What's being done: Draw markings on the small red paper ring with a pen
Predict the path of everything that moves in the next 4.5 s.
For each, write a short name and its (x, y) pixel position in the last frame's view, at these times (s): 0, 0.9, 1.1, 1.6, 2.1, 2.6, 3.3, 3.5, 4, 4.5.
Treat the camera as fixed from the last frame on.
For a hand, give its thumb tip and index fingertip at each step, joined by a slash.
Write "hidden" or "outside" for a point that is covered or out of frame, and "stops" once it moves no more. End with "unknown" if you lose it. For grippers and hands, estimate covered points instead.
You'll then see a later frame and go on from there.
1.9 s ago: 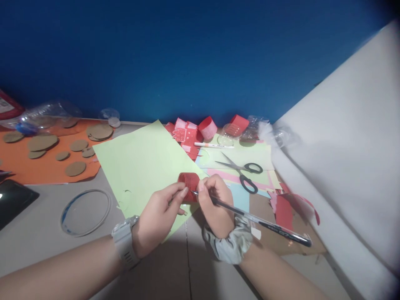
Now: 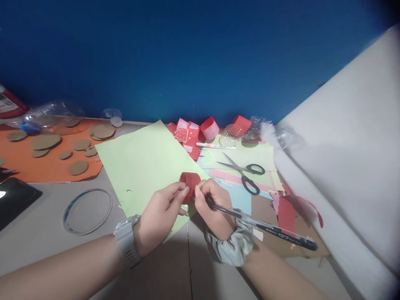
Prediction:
black and clear pen: (253, 222) (256, 242) (253, 236) (250, 226) (250, 228) (250, 228) (251, 227) (253, 225) (250, 229) (255, 221)
right hand: (197, 189)/(203, 201) (202, 196)/(206, 209) (200, 193)/(204, 204) (197, 186)/(204, 199) (197, 187)/(203, 199) (196, 188)/(203, 199) (197, 187)/(204, 199) (196, 188)/(204, 202) (201, 188)/(206, 199) (202, 187)/(205, 197)

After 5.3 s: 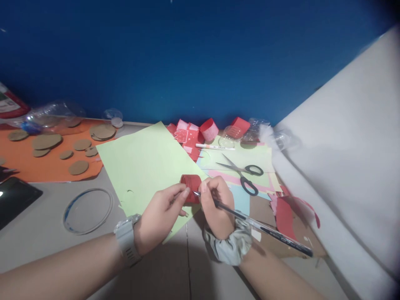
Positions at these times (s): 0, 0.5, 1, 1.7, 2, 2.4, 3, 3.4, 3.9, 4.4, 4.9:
small red paper ring with green leaves: (191, 187) (189, 177) (194, 182) (189, 176) (185, 173) (186, 175) (193, 181) (193, 182) (193, 184) stops
black and clear pen: (251, 222) (259, 227) (243, 224) (233, 228) (230, 228) (237, 227) (249, 226) (246, 230) (252, 219) (251, 224) (253, 223)
left hand: (191, 188)/(198, 196) (187, 184)/(196, 186) (192, 193)/(197, 194) (188, 188)/(191, 187) (187, 186)/(190, 181) (189, 184)/(192, 188) (192, 195)/(190, 198) (190, 191)/(188, 205) (189, 193)/(185, 209) stops
right hand: (203, 185)/(207, 196) (216, 182)/(213, 191) (206, 173)/(200, 184) (201, 177)/(196, 179) (193, 178)/(193, 186) unknown

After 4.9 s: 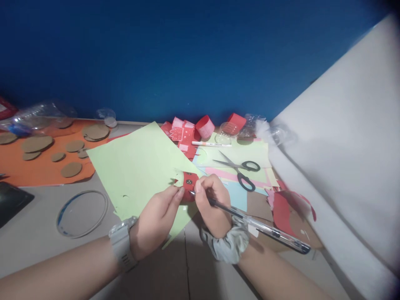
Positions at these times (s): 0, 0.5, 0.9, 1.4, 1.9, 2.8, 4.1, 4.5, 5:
black and clear pen: (249, 220) (248, 219) (248, 219) (250, 218) (249, 220) (250, 228) (251, 241) (255, 231) (249, 220)
left hand: (183, 189)/(180, 206) (184, 190)/(182, 205) (183, 189)/(180, 206) (183, 190)/(180, 206) (183, 190)/(180, 206) (183, 189)/(179, 206) (186, 189)/(187, 205) (185, 190)/(191, 200) (185, 190)/(190, 201)
right hand: (197, 183)/(202, 196) (197, 184)/(202, 195) (197, 184)/(202, 196) (194, 185)/(201, 197) (194, 186)/(200, 197) (192, 189)/(198, 201) (197, 195)/(203, 206) (196, 191)/(200, 202) (195, 185)/(201, 198)

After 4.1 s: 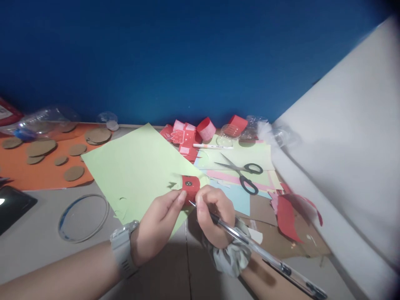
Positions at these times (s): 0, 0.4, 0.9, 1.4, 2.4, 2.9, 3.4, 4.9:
black and clear pen: (255, 247) (259, 237) (253, 226) (252, 225) (256, 231) (256, 231) (255, 231) (260, 253)
left hand: (188, 192)/(189, 209) (187, 194)/(193, 204) (187, 193)/(192, 205) (186, 192)/(192, 203) (187, 193)/(191, 206) (187, 193)/(191, 205) (186, 192)/(190, 206) (184, 188)/(189, 199)
right hand: (199, 199)/(205, 211) (198, 195)/(202, 206) (197, 188)/(202, 202) (196, 188)/(202, 201) (193, 193)/(200, 206) (193, 194)/(200, 206) (193, 193)/(200, 206) (198, 204)/(204, 217)

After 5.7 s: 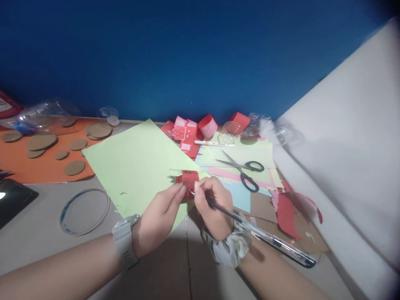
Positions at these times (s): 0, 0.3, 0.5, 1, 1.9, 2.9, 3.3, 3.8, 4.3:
black and clear pen: (251, 227) (252, 227) (252, 226) (252, 225) (253, 226) (258, 246) (254, 244) (249, 225) (248, 223)
left hand: (188, 187)/(191, 200) (187, 186)/(192, 199) (187, 187)/(192, 200) (187, 187)/(192, 200) (186, 186)/(188, 201) (180, 181)/(191, 188) (182, 179)/(191, 187) (184, 186)/(194, 191) (186, 185)/(197, 188)
right hand: (196, 185)/(201, 198) (195, 185)/(201, 198) (194, 185)/(201, 199) (195, 185)/(201, 198) (193, 188)/(200, 200) (203, 197)/(205, 209) (200, 201)/(204, 213) (195, 188)/(200, 199) (194, 183)/(200, 196)

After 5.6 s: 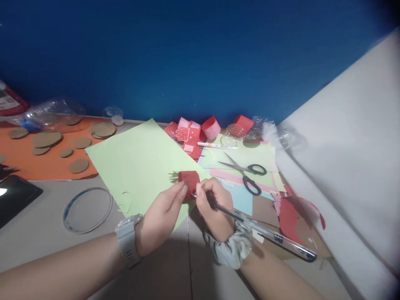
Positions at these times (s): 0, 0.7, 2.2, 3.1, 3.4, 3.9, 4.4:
black and clear pen: (252, 226) (255, 233) (261, 247) (259, 244) (258, 237) (257, 233) (262, 244)
left hand: (188, 186)/(195, 196) (186, 185)/(192, 198) (189, 184)/(198, 190) (190, 186)/(196, 201) (191, 188)/(195, 202) (190, 189)/(193, 204) (189, 193)/(192, 209)
right hand: (196, 187)/(202, 199) (193, 192)/(199, 205) (204, 198)/(206, 210) (203, 197)/(207, 208) (202, 192)/(206, 203) (200, 190)/(205, 201) (208, 196)/(207, 208)

